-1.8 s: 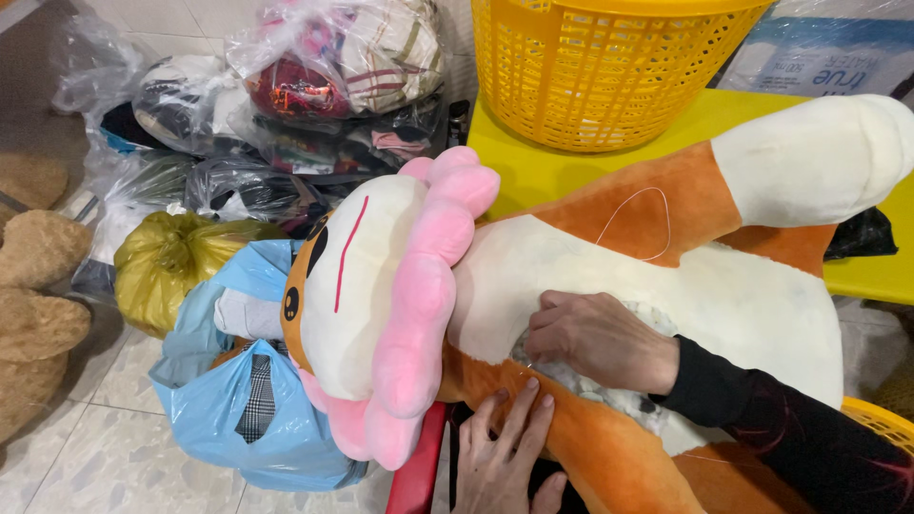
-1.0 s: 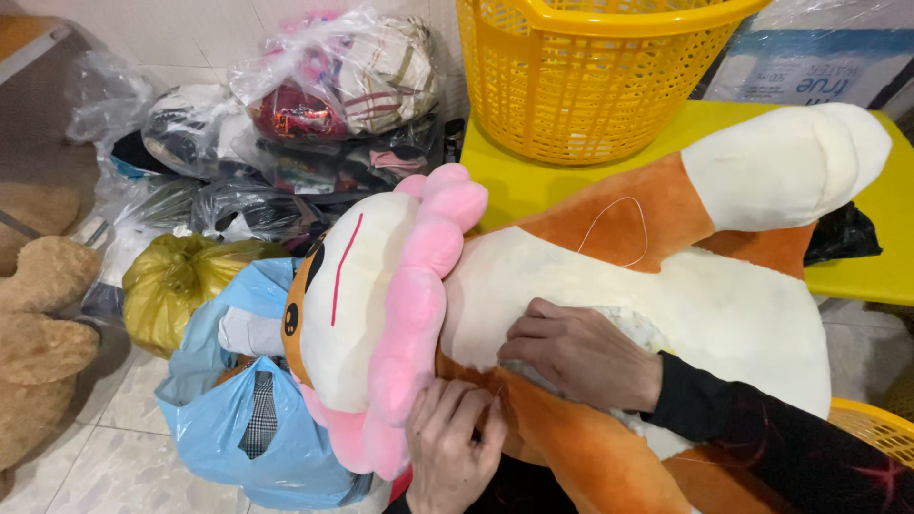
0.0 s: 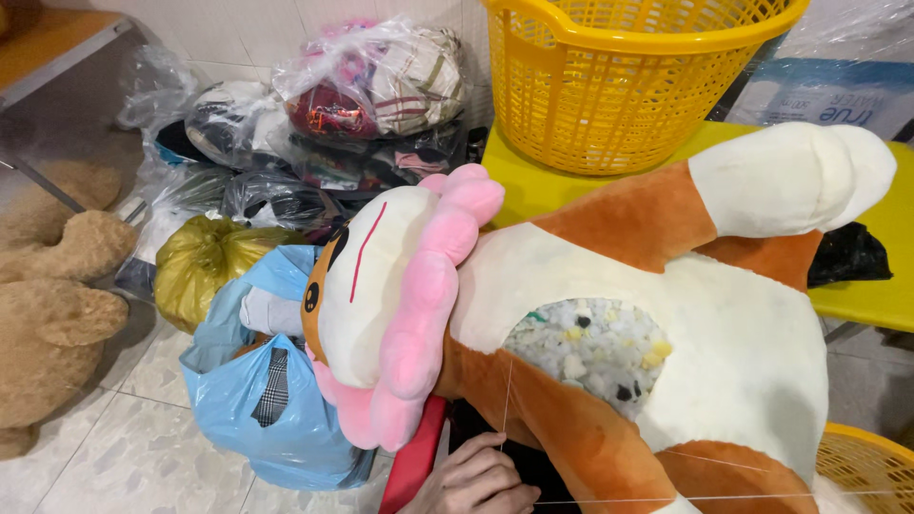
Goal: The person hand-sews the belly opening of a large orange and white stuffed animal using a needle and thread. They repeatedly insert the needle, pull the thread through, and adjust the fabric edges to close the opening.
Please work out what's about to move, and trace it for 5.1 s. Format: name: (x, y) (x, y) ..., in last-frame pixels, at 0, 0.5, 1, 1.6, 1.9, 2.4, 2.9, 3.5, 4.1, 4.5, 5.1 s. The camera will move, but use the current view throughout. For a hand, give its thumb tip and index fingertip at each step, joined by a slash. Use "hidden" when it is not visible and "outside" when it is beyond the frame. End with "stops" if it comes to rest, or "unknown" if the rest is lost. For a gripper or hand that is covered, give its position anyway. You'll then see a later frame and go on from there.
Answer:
sewing needle with white thread: (600, 500) (523, 458) (580, 372) (516, 345) (518, 345) (518, 345) (512, 343) (511, 343) (506, 336) (507, 331) (566, 249)
left hand: (527, 503)/(531, 492) outside (512, 485)/(531, 472) (497, 375)/(495, 351) (509, 386)/(509, 356) (509, 388)/(501, 356) (507, 396)/(494, 346) (505, 397)/(496, 349) (485, 372)/(492, 338) (498, 323)/(497, 324) (545, 309)/(550, 285)
right hand: (779, 412)/(776, 406) (803, 413)/(800, 396) (596, 374)/(596, 367) (525, 343)/(525, 337) (530, 348)/(529, 342) (526, 343)/(526, 339) (524, 344)/(527, 344) (525, 343)/(529, 341) (521, 340)/(523, 340) (517, 341)/(521, 345) (602, 189)/(585, 206)

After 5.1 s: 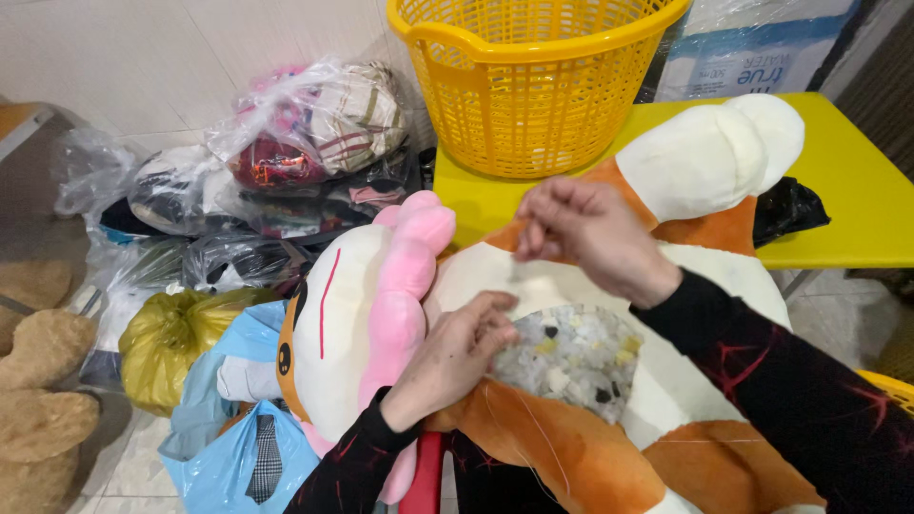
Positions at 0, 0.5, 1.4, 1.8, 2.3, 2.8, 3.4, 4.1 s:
large orange and white stuffed animal: (536, 307) (537, 302) (526, 303) (517, 300) (514, 294) (511, 300) (510, 298) (518, 295)
sewing needle with white thread: (517, 264) (618, 186) (532, 221) (469, 289) (479, 265) (491, 267) (503, 246) (497, 240)
left hand: (508, 327)/(509, 301) (475, 269)/(473, 272) (505, 212)/(505, 223) (527, 187)/(524, 198) (494, 393)/(435, 340) (514, 412)/(451, 342) (560, 468)/(531, 395) (621, 449)/(612, 422)
right hand: (539, 200)/(527, 218) (786, 22)/(761, 47) (533, 323)/(488, 311) (493, 319)/(498, 304) (496, 297)/(501, 286) (509, 275)/(507, 267) (510, 257)/(523, 248) (503, 249)/(516, 244)

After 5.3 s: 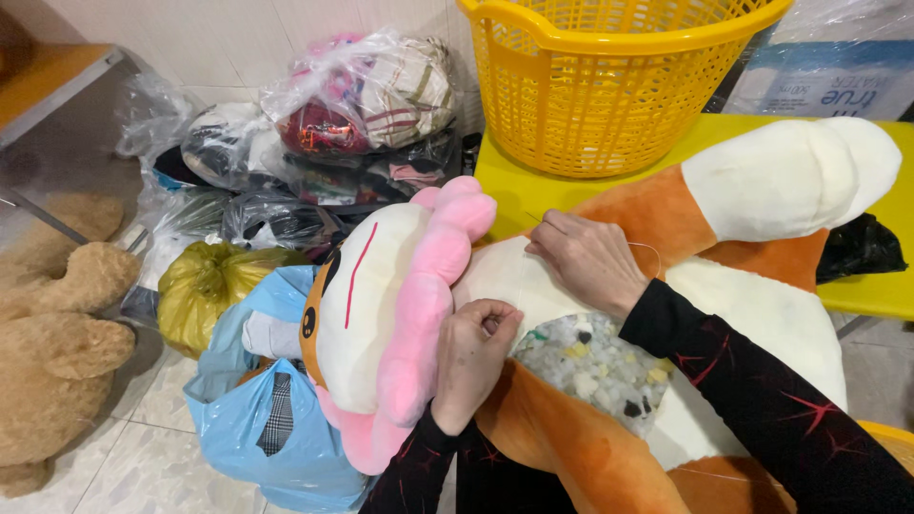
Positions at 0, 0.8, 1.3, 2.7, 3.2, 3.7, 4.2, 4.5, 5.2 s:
large orange and white stuffed animal: (564, 300) (574, 311) (575, 317) (577, 316) stops
sewing needle with white thread: (533, 221) (539, 314) (525, 345) (523, 348) (511, 355) (495, 342) (516, 346) (528, 343) (524, 346)
left hand: (515, 317)/(510, 316) (519, 299)/(514, 297) stops
right hand: (530, 252)/(542, 243) (553, 313)/(554, 306) (540, 359)/(544, 355) (538, 361)/(538, 357) (526, 371)/(523, 371) (521, 369)/(521, 368) (539, 370)/(542, 368) (553, 368)/(556, 364) (552, 370)/(550, 369)

